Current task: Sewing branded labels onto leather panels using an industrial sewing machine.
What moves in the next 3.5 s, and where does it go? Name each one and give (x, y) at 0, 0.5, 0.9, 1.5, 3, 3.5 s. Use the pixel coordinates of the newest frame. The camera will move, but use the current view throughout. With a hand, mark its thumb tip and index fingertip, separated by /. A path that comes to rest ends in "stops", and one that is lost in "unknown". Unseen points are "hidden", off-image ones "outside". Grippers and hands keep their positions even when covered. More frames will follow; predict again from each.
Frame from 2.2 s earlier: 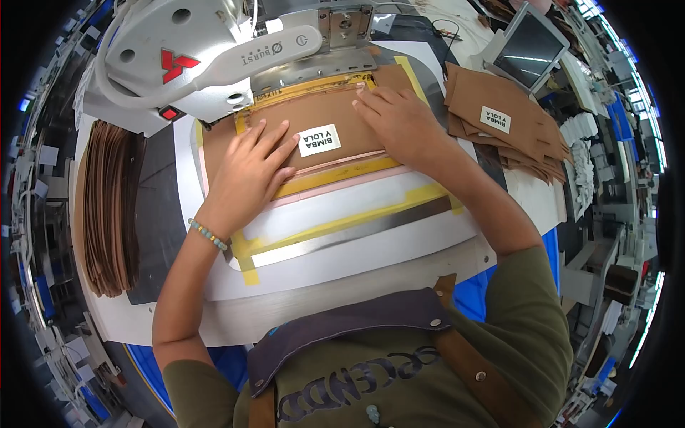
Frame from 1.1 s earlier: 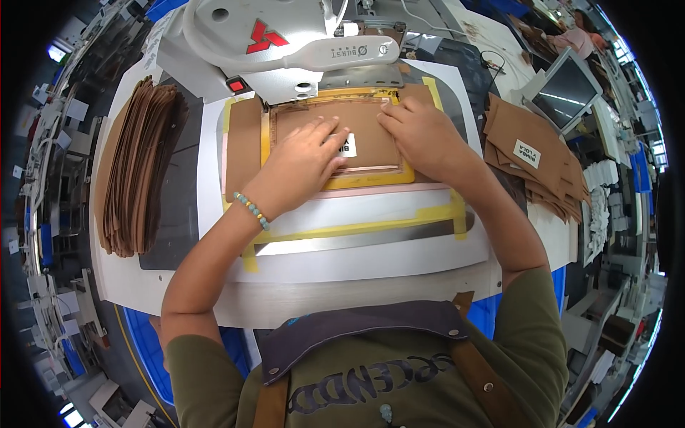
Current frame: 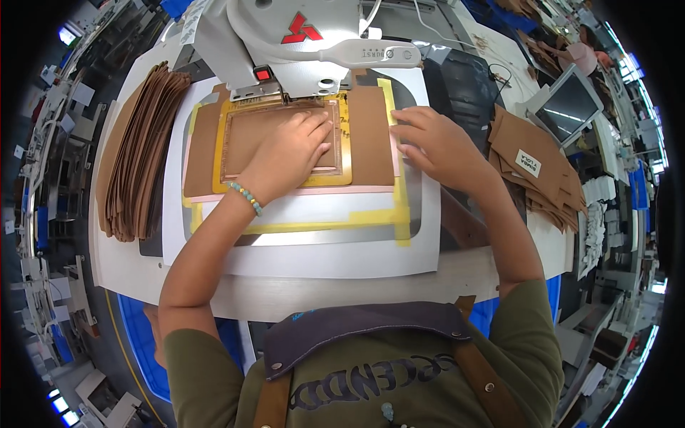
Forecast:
brown leather panel with white brand label: (289, 139) (279, 140) (280, 141) (280, 131) (280, 105) (284, 104)
left hand: (327, 148)/(331, 123) (284, 175)/(296, 152) (299, 193)/(317, 164) (300, 182)/(314, 156) (198, 110)/(200, 94) (204, 117)/(198, 101)
right hand: (402, 150)/(393, 131) (358, 151)/(341, 138) (343, 143)/(321, 129) (342, 147)/(318, 130) (393, 139)/(375, 127) (447, 133)/(426, 118)

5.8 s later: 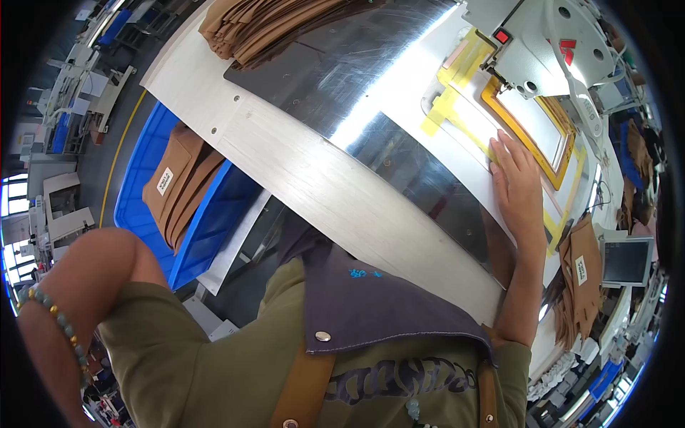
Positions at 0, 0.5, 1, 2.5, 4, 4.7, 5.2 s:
right hand: (497, 166)/(496, 144) (493, 169)/(493, 145) (525, 170)/(527, 147) (557, 126)/(553, 121) (542, 167)/(540, 165) (547, 155)/(545, 161) (509, 110)/(498, 104)

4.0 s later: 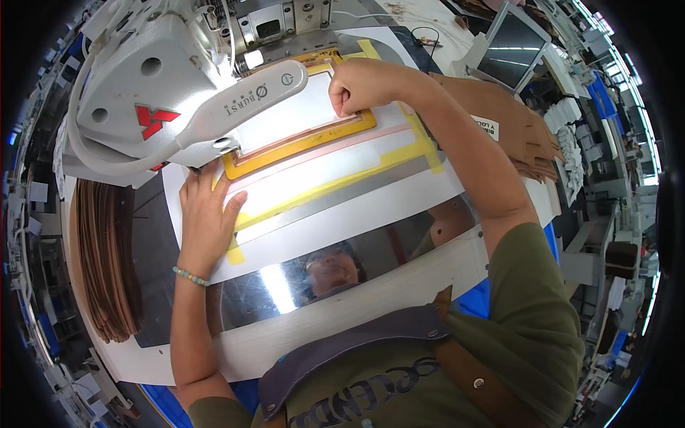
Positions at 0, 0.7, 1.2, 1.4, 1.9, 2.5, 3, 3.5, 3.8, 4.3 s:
plain brown leather panel: hidden hidden hidden hidden (78, 252) (74, 225) (152, 226) (162, 221) (203, 185) (288, 115)
left hand: (241, 195)/(230, 169) (242, 194)/(231, 168) (250, 191)/(236, 163) (216, 187)/(202, 164) (84, 226)/(83, 224) (92, 230)/(90, 218) (181, 267)/(178, 246) (151, 306)/(145, 293) (158, 265)/(156, 243) (208, 196)/(215, 173)
right hand: (348, 113)/(346, 114) (338, 101)/(344, 107) (265, 132)/(257, 137) (305, 111)/(289, 113) (353, 100)/(342, 103) (350, 105)/(339, 106) (265, 211)/(249, 207) (250, 202)/(252, 204) (302, 174)/(306, 175) (400, 121)/(399, 122)

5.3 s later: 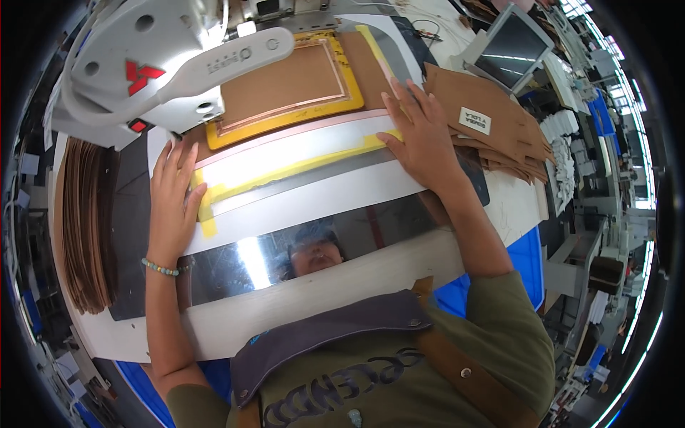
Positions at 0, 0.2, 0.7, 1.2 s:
left hand: (194, 182)/(195, 147) (191, 185)/(188, 157) (205, 189)/(201, 159) (190, 189)/(191, 159)
right hand: (381, 136)/(390, 102) (385, 134)/(384, 103) (389, 134)/(388, 105) (417, 111)/(420, 87)

